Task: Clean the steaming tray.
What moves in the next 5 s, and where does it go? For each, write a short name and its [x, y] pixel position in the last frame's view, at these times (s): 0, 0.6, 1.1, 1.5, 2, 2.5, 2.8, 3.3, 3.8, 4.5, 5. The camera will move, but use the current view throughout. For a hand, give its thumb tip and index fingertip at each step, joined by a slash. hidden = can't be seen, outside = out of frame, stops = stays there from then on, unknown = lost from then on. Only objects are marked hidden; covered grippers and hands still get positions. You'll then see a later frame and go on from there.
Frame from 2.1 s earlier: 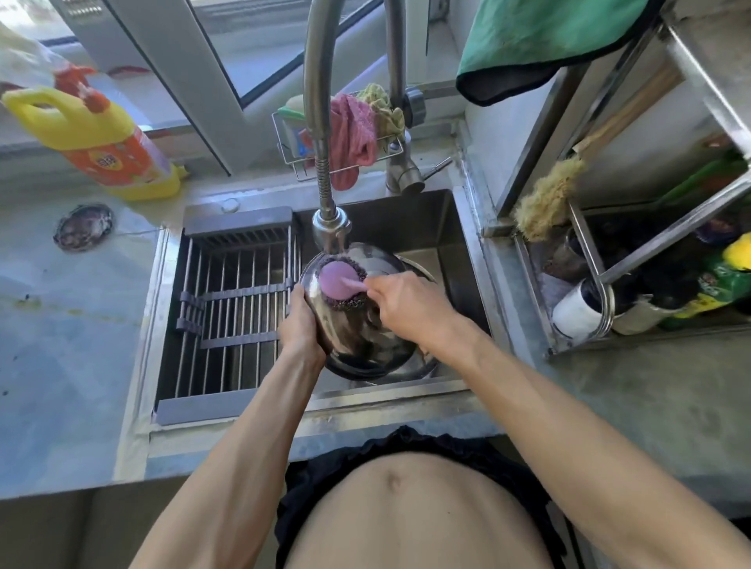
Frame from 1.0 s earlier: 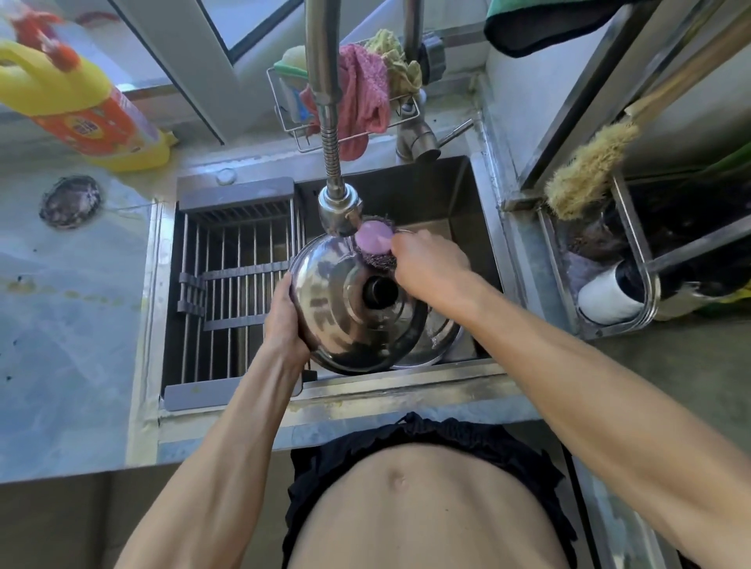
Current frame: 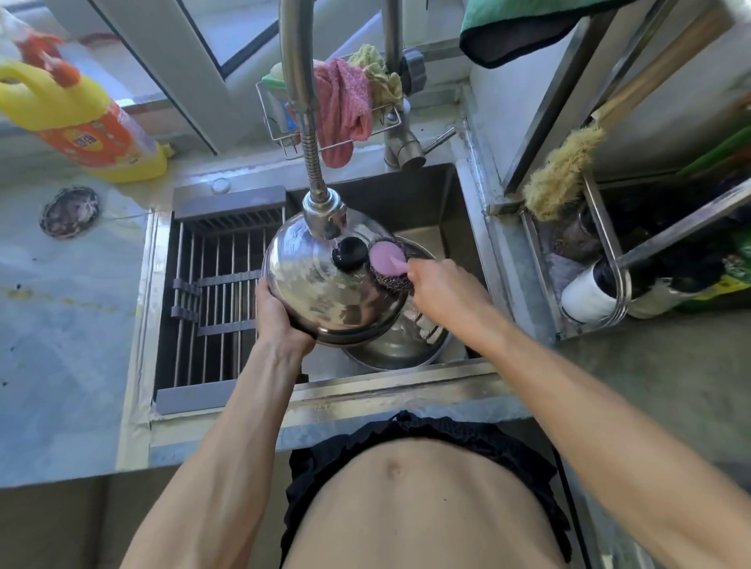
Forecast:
steel pot lid with black knob: [337, 277] [316, 266] [328, 300] [335, 301] [327, 273] [344, 271] [344, 272] [349, 298] [357, 302] [340, 272] [366, 264]
steel wool scrubber with purple handle: [390, 260] [350, 287] [330, 249] [312, 255] [379, 282] [396, 281] [420, 258] [360, 218] [367, 226] [426, 256] [454, 277]
left hand: [279, 267]/[306, 270] [263, 264]/[299, 271] [273, 277]/[304, 297] [287, 261]/[315, 280] [269, 282]/[299, 274] [278, 270]/[313, 268] [265, 267]/[307, 260] [297, 250]/[318, 282] [324, 243]/[327, 291] [266, 253]/[294, 255] [306, 288]/[347, 271]
right hand: [424, 273]/[408, 264] [384, 299]/[364, 277] [364, 261]/[357, 255] [351, 265]/[337, 249] [413, 293]/[394, 273] [425, 303]/[404, 278] [439, 275]/[429, 273] [383, 233]/[383, 242] [403, 240]/[397, 235] [444, 264]/[436, 280] [465, 301]/[450, 314]

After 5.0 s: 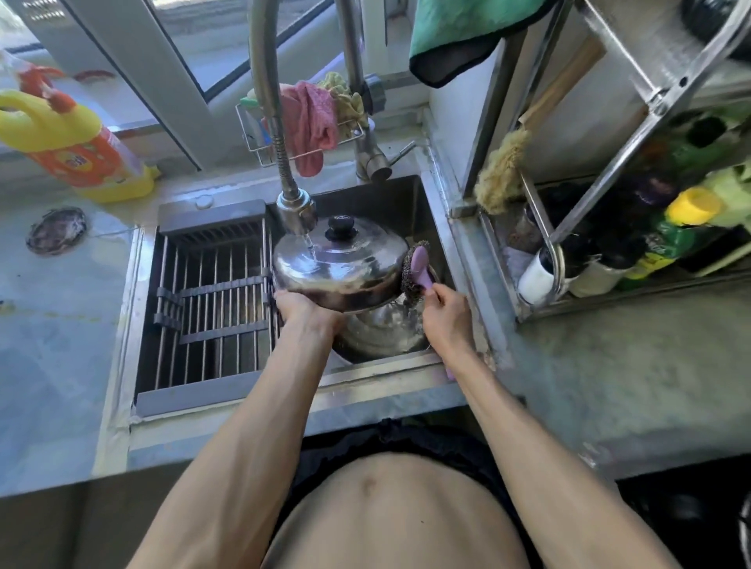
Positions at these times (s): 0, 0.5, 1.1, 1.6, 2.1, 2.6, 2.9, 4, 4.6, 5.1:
steel pot lid with black knob: [340, 263] [329, 259] [333, 286] [334, 306] [321, 309] [322, 316] [330, 315] [314, 293] [315, 252] [324, 305]
steel wool scrubber with purple handle: [419, 269] [348, 285] [342, 313] [336, 257] [328, 247] [312, 255] [293, 264] [371, 242] [343, 275] [285, 244]
left hand: [283, 286]/[323, 271] [288, 276]/[318, 265] [284, 254]/[345, 273] [285, 276]/[322, 297] [287, 276]/[296, 321] [287, 282]/[289, 317] [294, 276]/[304, 290] [244, 289]/[274, 285] [246, 257]/[289, 258] [272, 268]/[300, 288]
right hand: [431, 290]/[418, 303] [380, 309]/[363, 284] [372, 322]/[371, 319] [360, 260]/[364, 258] [353, 247]/[353, 245] [340, 255]/[337, 254] [322, 264]/[315, 257] [382, 244]/[389, 265] [364, 292]/[354, 276] [313, 249]/[314, 247]

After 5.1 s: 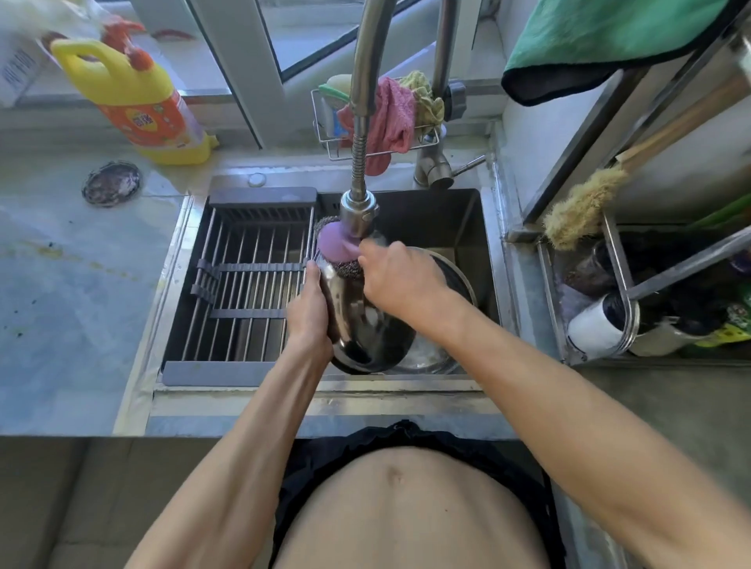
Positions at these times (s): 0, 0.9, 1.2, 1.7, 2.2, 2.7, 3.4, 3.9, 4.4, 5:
steel pot lid with black knob: [364, 311] [355, 264] [364, 293] [341, 293] [320, 270] [333, 287] [361, 299] [387, 285] [381, 283] [350, 283]
steel wool scrubber with purple handle: [339, 244] [380, 288] [353, 252] [394, 252] [371, 246] [346, 264] [409, 241] [478, 245] [475, 255] [437, 250]
left hand: [319, 264]/[343, 289] [286, 265]/[328, 266] [311, 263]/[346, 273] [283, 271]/[311, 285] [263, 251]/[293, 267] [288, 253]/[319, 278] [303, 266]/[324, 278] [326, 276]/[350, 275] [318, 274]/[346, 273] [281, 279]/[316, 277]
right hand: [367, 255]/[367, 252] [401, 302]/[391, 293] [378, 260]/[380, 258] [414, 269]/[407, 286] [386, 247]/[391, 263] [372, 271]/[375, 278] [421, 242]/[431, 268] [486, 260]/[478, 284] [475, 277]/[473, 295] [432, 273]/[426, 283]

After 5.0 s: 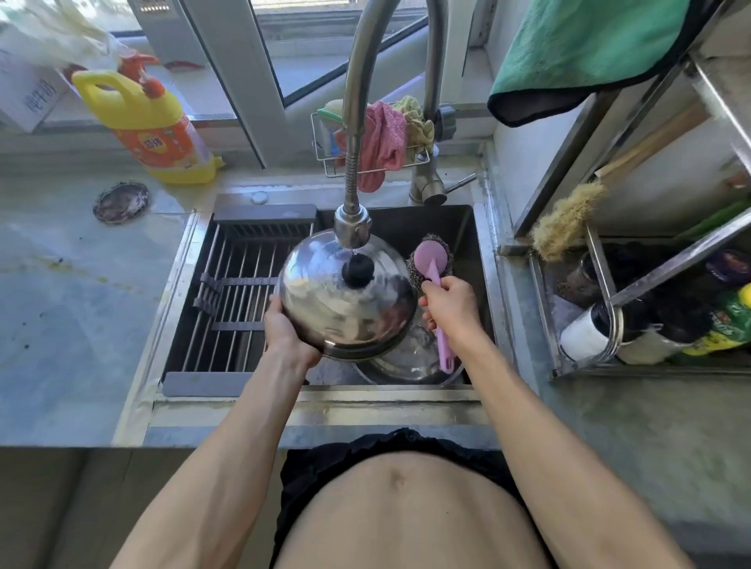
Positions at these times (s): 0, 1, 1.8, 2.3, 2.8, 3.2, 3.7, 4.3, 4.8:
steel pot lid with black knob: [347, 294] [355, 302] [365, 297] [339, 286] [338, 288] [356, 303] [357, 310] [359, 305] [359, 312]
steel wool scrubber with purple handle: [431, 262] [432, 277] [458, 247] [443, 251] [433, 272] [448, 286] [421, 245] [412, 203] [447, 271]
left hand: [281, 290]/[314, 289] [316, 279]/[338, 307] [306, 310]/[324, 295] [281, 315]/[298, 304] [275, 293]/[289, 280] [337, 275]/[337, 293] [349, 293]/[360, 296] [346, 296]/[356, 295] [336, 305]/[351, 303]
right hand: [426, 284]/[420, 294] [394, 302]/[414, 300] [433, 278]/[441, 282] [405, 278]/[420, 282] [414, 292]/[420, 312] [453, 296]/[457, 315] [427, 241]/[440, 251] [412, 193]/[428, 205] [449, 304]/[459, 292]

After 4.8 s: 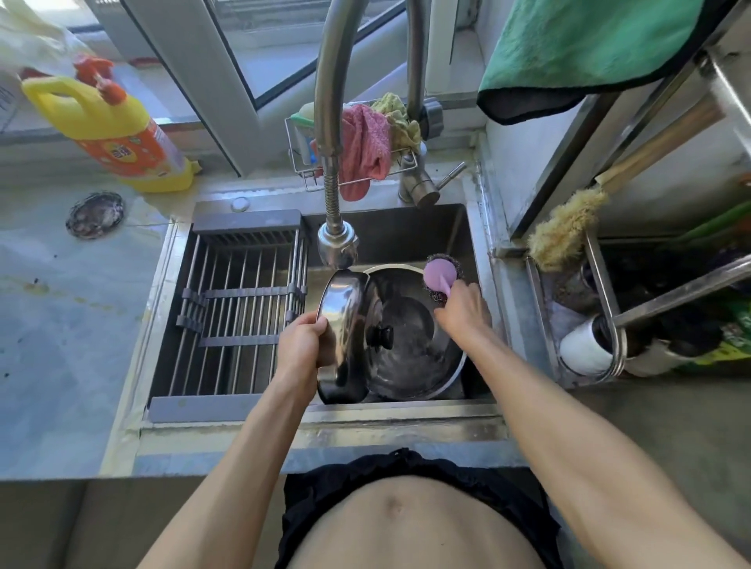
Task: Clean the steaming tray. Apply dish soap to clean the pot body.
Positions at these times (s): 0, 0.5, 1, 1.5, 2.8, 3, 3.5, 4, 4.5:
steel pot lid with black knob: [345, 336] [324, 332] [317, 334] [339, 328] [338, 350] stops
steel wool scrubber with purple handle: [440, 277] [434, 257] [326, 223] [387, 249] [421, 308] [392, 305] [366, 322] [355, 315] [201, 217]
round steel steaming tray: [407, 332] [395, 332] [388, 317] [409, 321] [418, 326] stops
left hand: [323, 323]/[337, 321] [295, 322]/[297, 312] [290, 325]/[297, 318] [319, 318]/[326, 310] [327, 351]/[332, 349] [321, 343]/[327, 334] [350, 333]/[342, 305] [277, 338]/[285, 335] [109, 214]/[118, 212]
right hand: [442, 313]/[453, 298] [441, 280]/[451, 270] [372, 257]/[364, 251] [421, 276]/[410, 262] [444, 330]/[437, 329] [412, 333]/[398, 321] [367, 325]/[368, 328] [358, 312]/[362, 323] [202, 209]/[203, 224]

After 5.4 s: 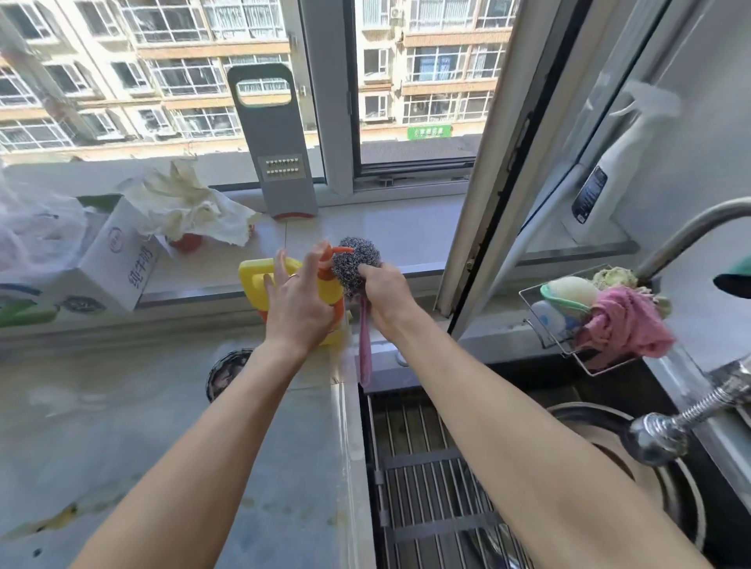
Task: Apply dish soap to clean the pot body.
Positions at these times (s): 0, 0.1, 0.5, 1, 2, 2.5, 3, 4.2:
steel wool scrubber with purple handle: [357, 265] [357, 264] [374, 274] [540, 471] outside outside outside [573, 501]
round steel steaming tray: [616, 475] [616, 475] [616, 475] [616, 475] [611, 467] [610, 470] [590, 461] [467, 448]
left hand: [335, 297]/[321, 243] [335, 295]/[321, 244] [319, 299]/[319, 246] [464, 458]/[476, 454] [720, 529]/[695, 522] [636, 481]/[634, 471] [587, 517]/[589, 497] [498, 551]/[481, 550]
right hand: [356, 271]/[349, 270] [356, 270]/[350, 273] [378, 281]/[368, 276] [549, 478]/[535, 474] outside outside outside [586, 501]/[570, 506]

